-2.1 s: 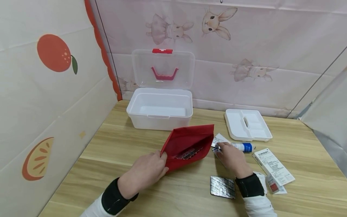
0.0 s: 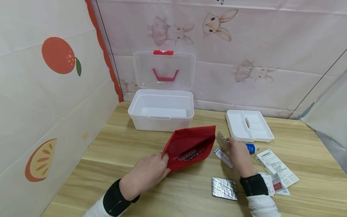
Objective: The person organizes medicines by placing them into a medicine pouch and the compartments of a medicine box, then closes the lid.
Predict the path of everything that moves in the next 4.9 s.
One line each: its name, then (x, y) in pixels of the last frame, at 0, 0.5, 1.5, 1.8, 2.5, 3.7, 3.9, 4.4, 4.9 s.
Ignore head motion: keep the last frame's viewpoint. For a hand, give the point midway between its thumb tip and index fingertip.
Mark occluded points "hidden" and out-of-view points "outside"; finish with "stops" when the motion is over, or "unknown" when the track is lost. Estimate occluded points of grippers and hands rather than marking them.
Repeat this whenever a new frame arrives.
small silver blister pack: (223, 141) (225, 129) (223, 123) (217, 126) (199, 144) (188, 153) (188, 157) stops
right hand: (225, 142) (230, 133) (231, 127) (224, 130) (205, 142) (194, 151) stops

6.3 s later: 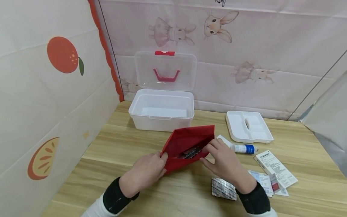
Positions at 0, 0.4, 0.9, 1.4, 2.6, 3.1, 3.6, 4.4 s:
large silver blister pack: (224, 189) (224, 189) (224, 189) (224, 191) (208, 167) (208, 145) (202, 140) (188, 152)
right hand: (200, 157) (217, 159) (219, 173) (214, 186) (204, 161) (209, 142) (202, 137) (183, 149)

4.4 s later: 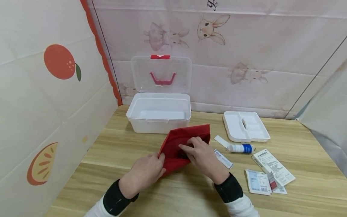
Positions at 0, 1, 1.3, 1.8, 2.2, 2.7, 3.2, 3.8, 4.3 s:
right hand: (180, 150) (180, 151) (180, 152) (181, 152) (184, 151) (200, 143) (229, 132) (230, 149) (230, 153)

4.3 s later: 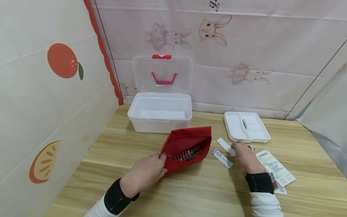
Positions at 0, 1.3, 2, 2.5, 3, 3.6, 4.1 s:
white and blue medicine bottle: (240, 150) (204, 143) (190, 143) (187, 145) (185, 147) (185, 146) (186, 142)
left hand: (163, 163) (168, 161) (173, 160) (173, 159) (172, 160) (169, 158) (169, 157)
right hand: (230, 153) (200, 142) (189, 143) (187, 148) (186, 159) (189, 153) (196, 146)

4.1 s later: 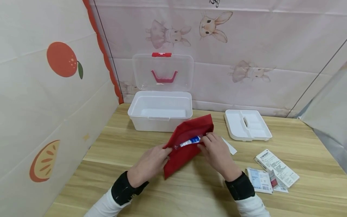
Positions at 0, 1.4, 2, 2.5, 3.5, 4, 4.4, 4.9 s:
plain white bandage strip: (230, 147) (223, 142) (225, 143) (219, 128) (180, 143) stops
right hand: (196, 145) (225, 148) (227, 149) (220, 133) (184, 141) (184, 144) (186, 143) (218, 145)

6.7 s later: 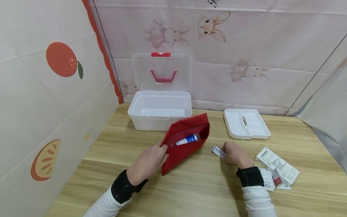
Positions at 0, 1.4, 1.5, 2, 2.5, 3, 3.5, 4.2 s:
blue-printed bandage strip: (220, 153) (193, 134) (190, 137) (187, 136) (184, 140) (190, 141) stops
left hand: (166, 155) (166, 155) (166, 155) (166, 154) (165, 154) (167, 153) (171, 145) (169, 147)
right hand: (221, 156) (199, 132) (194, 135) (189, 131) (188, 134) (175, 154) (165, 158) (169, 157)

